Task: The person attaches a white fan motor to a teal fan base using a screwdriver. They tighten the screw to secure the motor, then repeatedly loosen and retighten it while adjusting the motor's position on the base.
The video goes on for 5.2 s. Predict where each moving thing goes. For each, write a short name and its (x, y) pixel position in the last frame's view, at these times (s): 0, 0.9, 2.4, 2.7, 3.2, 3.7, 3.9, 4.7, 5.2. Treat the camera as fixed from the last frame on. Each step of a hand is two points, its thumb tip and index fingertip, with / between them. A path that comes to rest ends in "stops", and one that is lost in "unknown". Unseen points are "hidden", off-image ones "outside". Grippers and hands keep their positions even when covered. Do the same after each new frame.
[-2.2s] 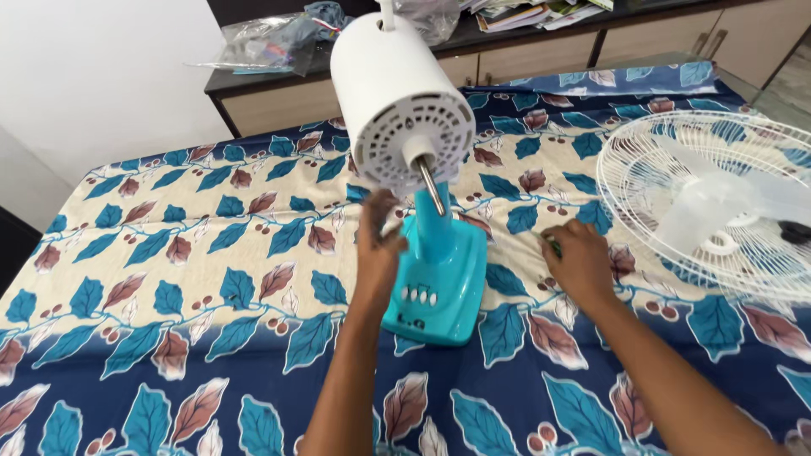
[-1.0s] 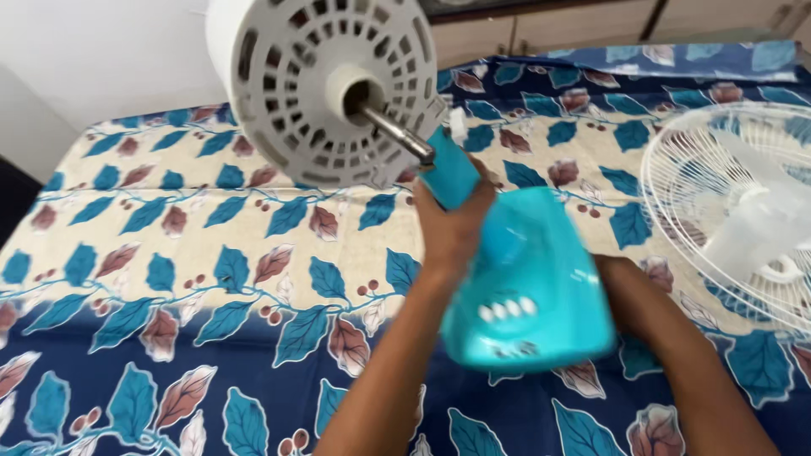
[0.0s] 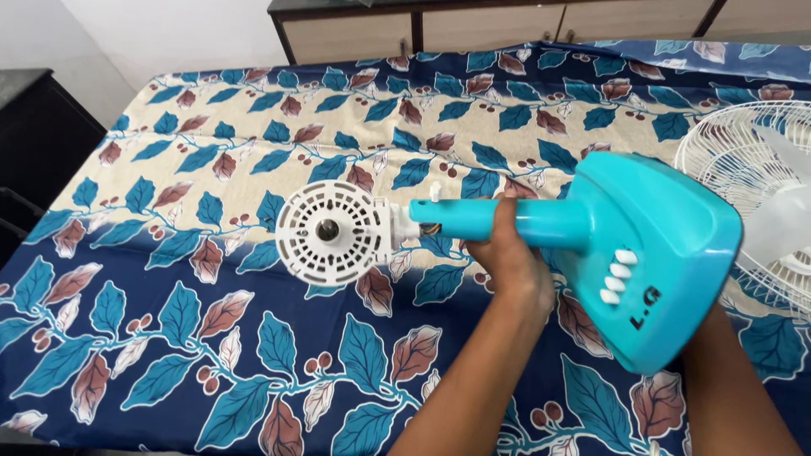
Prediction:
teal table fan with white motor: (488, 219) (483, 202) (447, 192) (458, 193) (458, 188) (454, 184) (458, 183) (468, 185) (467, 183)
left hand: (511, 197)/(503, 203) (495, 177)/(477, 188) (368, 260)/(307, 183) (368, 257)/(311, 183) (366, 245)/(316, 189) (370, 240)/(329, 195) (370, 237)/(334, 194) (369, 230)/(346, 183) (368, 230)/(345, 183)
right hand: (609, 227)/(613, 214) (661, 204)/(669, 202) (412, 164)/(411, 159) (434, 170)/(446, 166) (435, 159)/(444, 159) (439, 151)/(446, 152) stops

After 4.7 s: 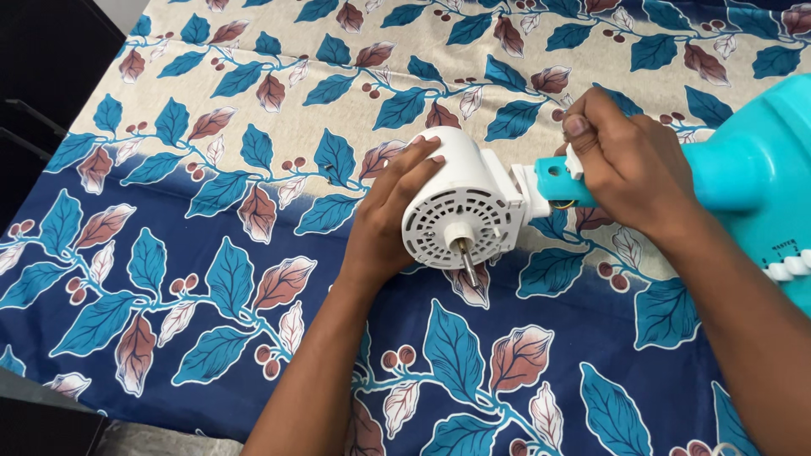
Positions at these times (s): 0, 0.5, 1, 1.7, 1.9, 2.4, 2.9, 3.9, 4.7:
teal table fan with white motor: (621, 180) (621, 178) (614, 171) (671, 77) (665, 24) (571, 125) (707, 207) (719, 115) (709, 128)
left hand: (455, 218)/(439, 158) (452, 217)/(437, 159) (455, 215)/(434, 152) (455, 105)/outside (440, 8)/outside outside unknown
right hand: (570, 119)/(572, 127) (570, 121)/(577, 123) (561, 123)/(572, 127) outside outside (618, 30)/outside outside outside outside

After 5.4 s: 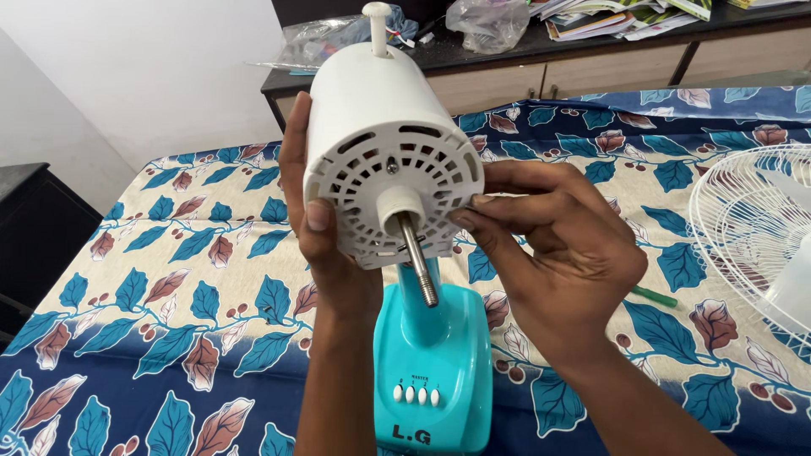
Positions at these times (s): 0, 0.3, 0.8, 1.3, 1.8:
teal table fan with white motor: (417, 260) (414, 260) (399, 265) (392, 262) (389, 267)
small metal screw: (464, 206) (469, 199) (460, 204) (452, 203) (440, 208)
left hand: (320, 209)/(304, 106) (328, 216)/(299, 104) (313, 211)/(290, 112) (319, 203)/(291, 118) (312, 226)/(279, 118)
right hand: (468, 213)/(481, 198) (472, 206)/(485, 194) (460, 214)/(478, 194) (460, 216)/(470, 194) (448, 221)/(456, 195)

